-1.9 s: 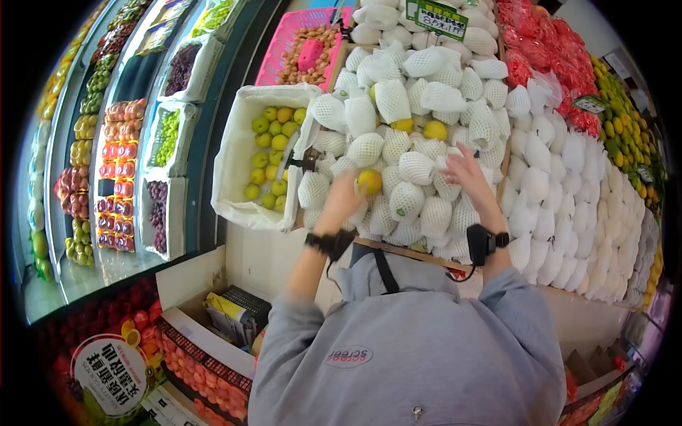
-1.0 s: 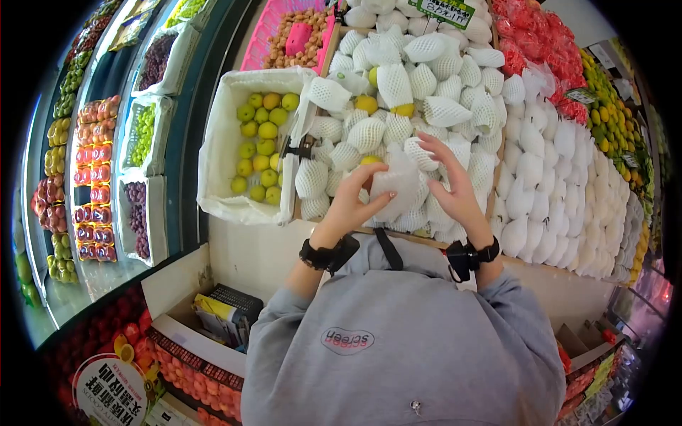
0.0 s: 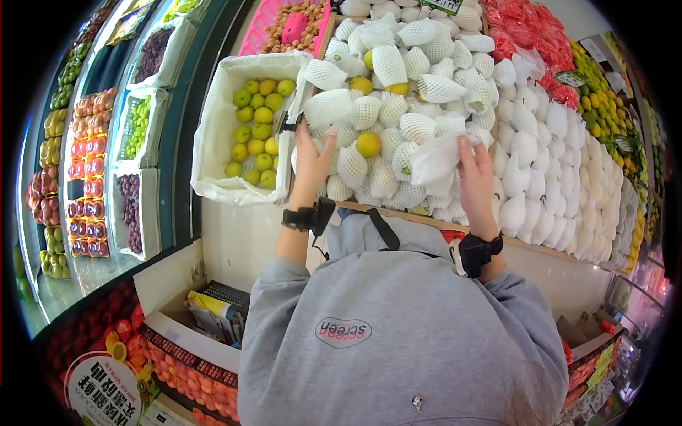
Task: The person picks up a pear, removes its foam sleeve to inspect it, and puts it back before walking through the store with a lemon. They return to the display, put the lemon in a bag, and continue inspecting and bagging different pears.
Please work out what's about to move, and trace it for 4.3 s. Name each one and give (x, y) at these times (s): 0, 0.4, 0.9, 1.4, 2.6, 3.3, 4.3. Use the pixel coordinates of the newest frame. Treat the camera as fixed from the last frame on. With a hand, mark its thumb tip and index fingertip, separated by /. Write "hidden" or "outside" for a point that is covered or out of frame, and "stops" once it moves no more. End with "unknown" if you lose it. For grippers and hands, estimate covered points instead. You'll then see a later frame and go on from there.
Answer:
thin translucent plastic wrapper: (439, 158) (409, 178) (411, 184) (388, 172) (362, 160) (384, 178) (323, 173)
left hand: (332, 134)/(312, 120) (396, 172)/(402, 166) (382, 167)/(400, 171) (379, 164)/(383, 162) (335, 187)/(331, 169) (367, 185)/(374, 184) (298, 167)/(312, 162)
right hand: (464, 141)/(456, 136) (419, 154)/(412, 150) (424, 154)/(417, 154) (409, 169)/(403, 175) (391, 141)/(392, 147) (397, 210)/(388, 196) (370, 153)/(364, 129)

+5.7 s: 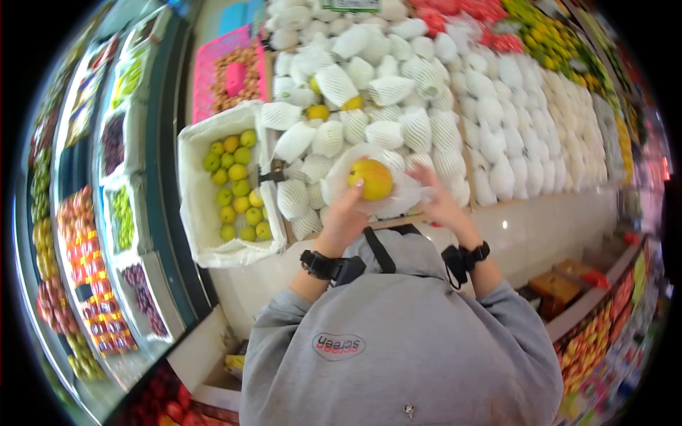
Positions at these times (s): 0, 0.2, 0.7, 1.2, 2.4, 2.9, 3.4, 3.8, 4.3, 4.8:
yellow pear: (370, 179) (372, 186) (333, 227) (328, 217) (293, 209) (323, 200) (357, 180) (415, 172) (452, 158) (405, 176)
thin translucent plastic wrapper: (390, 192) (369, 166) (325, 207) (324, 211) (298, 196) (332, 193) (363, 177) (409, 171) (453, 151) (415, 173)
white foam net sleeve: (295, 142) (295, 142) (295, 142) (295, 142) (295, 142) (295, 142) (295, 142) (297, 135) (351, 144) (429, 232)
left hand: (368, 183)/(370, 160) (372, 191)/(366, 169) (342, 232)/(320, 211) (342, 233)/(319, 194) (308, 224)/(296, 191) (326, 194)/(326, 186) (309, 148)/(336, 151) (286, 147)/(285, 159) (336, 158)/(332, 156) (425, 229)/(420, 221)
right hand: (412, 201)/(411, 164) (378, 247)/(362, 214) (354, 251)/(333, 217) (333, 234)/(326, 204) (308, 192)/(307, 170) (353, 177)/(359, 140) (352, 198)/(352, 166) (405, 187)/(409, 161) (463, 152)/(439, 146) (405, 196)/(396, 154)

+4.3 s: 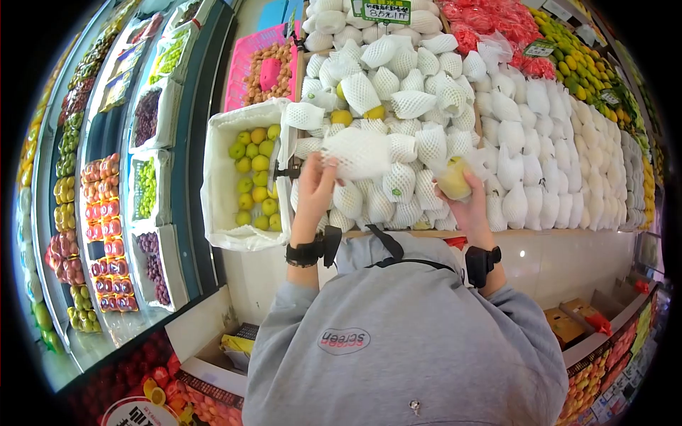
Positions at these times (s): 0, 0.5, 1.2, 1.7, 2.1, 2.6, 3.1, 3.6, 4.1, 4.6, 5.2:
yellow pear: (454, 179) (398, 190) (415, 206) (396, 229) (386, 214) (387, 207) (380, 212) (372, 231) (360, 165) (368, 170) (367, 172)
thin translucent plastic wrapper: (456, 171) (409, 189) (419, 201) (402, 204) (398, 180) hidden hidden hidden hidden hidden hidden
white foam net sleeve: (357, 153) (417, 248) (419, 245) (388, 240) (384, 219) (387, 210) (380, 213) (373, 234) (360, 165) (367, 168) (367, 172)
left hand: (339, 166)/(337, 163) (411, 244)/(409, 235) (409, 232)/(408, 224) (380, 198)/(387, 203) (361, 182)/(385, 183) (364, 186)/(385, 182) (353, 184)/(358, 187) (363, 207)/(356, 202) (365, 173)/(349, 161) (375, 170)/(353, 165) (363, 144)/(340, 126)
right hand: (466, 174)/(444, 165) (395, 210)/(394, 168) (418, 220)/(410, 201) (409, 216)/(399, 214) (412, 194)/(415, 175) (407, 172)/(407, 156) (385, 201)/(375, 197) (366, 245)/(361, 228) (385, 161)/(386, 157) (414, 184)/(409, 180) (415, 202)/(411, 196)

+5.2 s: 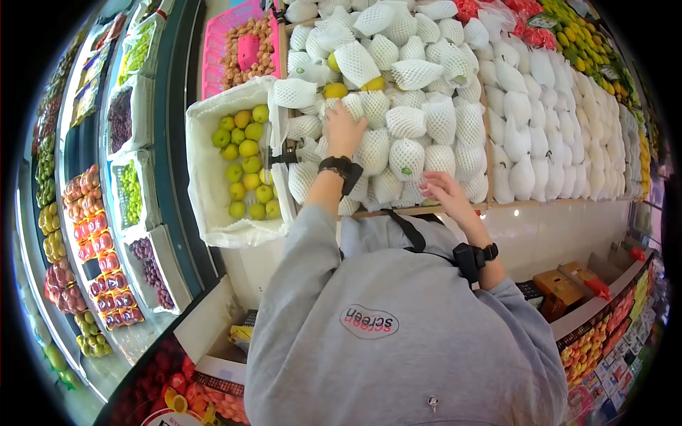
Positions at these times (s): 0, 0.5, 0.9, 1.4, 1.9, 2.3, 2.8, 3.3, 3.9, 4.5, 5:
white foam net sleeve: (294, 93) (293, 92) (398, 158) (383, 163) (323, 161) (306, 142) stops
thin translucent plastic wrapper: (312, 73) (312, 73) (312, 73) (312, 73) (312, 73) (312, 73) (304, 72) (303, 91) (329, 175) (314, 228) (321, 187)
left hand: (365, 120)/(338, 102) (303, 95)/(297, 85) (390, 174)/(380, 149) (385, 163)/(382, 129) (302, 158)/(292, 154) (301, 184)/(295, 174) (310, 155)/(310, 143) (300, 152)/(274, 133) (310, 168)/(316, 162) (295, 222)/(309, 218) (296, 187)/(309, 181)
right hand: (430, 184)/(425, 177) (423, 188)/(418, 180) (408, 171)/(404, 157) (406, 159)/(401, 143) (337, 106)/(334, 94) (318, 75)/(319, 77) (312, 70)/(311, 80) (304, 85)/(306, 88) (351, 104)/(346, 100) (328, 99)/(319, 88) (329, 95)/(331, 71)

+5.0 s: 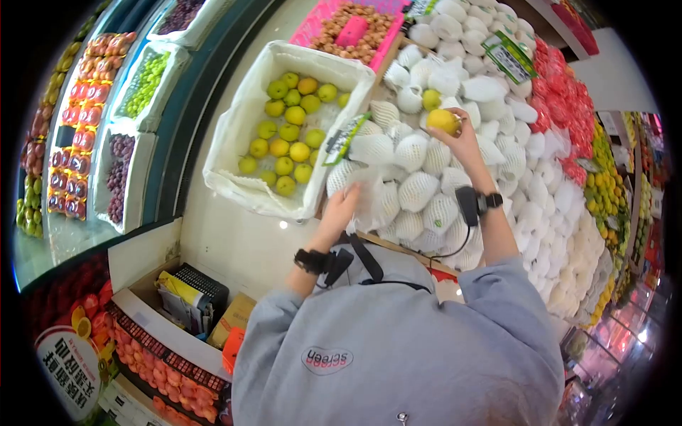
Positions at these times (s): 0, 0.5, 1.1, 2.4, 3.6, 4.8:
white foam net sleeve: (372, 149) (372, 149) (372, 149) (417, 286) (398, 253) (453, 249)
yellow pear: (442, 122) (440, 223) (470, 245) (447, 237) hidden (453, 244)
thin translucent plastic wrapper: (368, 197) (424, 226) (460, 260) (446, 231) hidden hidden
left hand: (357, 186)/(368, 187) (434, 206)/(445, 206) (482, 245)/(483, 239) (427, 284)/(427, 274) (402, 235)/(416, 227) (461, 231)/(458, 216)
right hand: (434, 131)/(445, 113) (443, 242)/(457, 215) (464, 271)/(487, 234) (473, 226)/(444, 228) (429, 228)/(409, 216) (484, 234)/(477, 232)

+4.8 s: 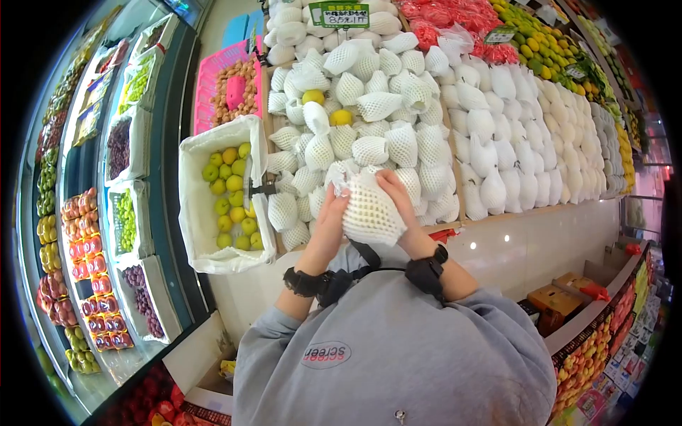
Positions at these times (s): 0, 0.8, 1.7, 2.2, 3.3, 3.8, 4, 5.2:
white foam net sleeve: (371, 210) (337, 233) (333, 256) (320, 201) (313, 171) (314, 176) (316, 173) hidden
yellow pear: (371, 206) (349, 225) (351, 255) (330, 198) (313, 171) (317, 175) (319, 174) hidden
white foam net sleeve: (315, 118) (315, 118) (315, 118) (315, 118) (315, 118) (315, 118) (315, 118) (326, 178)
left hand: (341, 191)/(349, 180) (345, 246)/(326, 232) (354, 241)/(347, 228) (340, 216)/(321, 183) (325, 177)/(300, 169) (319, 174)/(306, 169) (317, 173)/(302, 159) (307, 178)/(308, 174)
right hand: (380, 177)/(373, 181) (362, 207)/(334, 214) (345, 259)/(336, 239) (328, 204)/(341, 179) (349, 207)/(347, 180) (339, 204)/(328, 170) (338, 201)/(330, 167) (352, 168)/(349, 154)

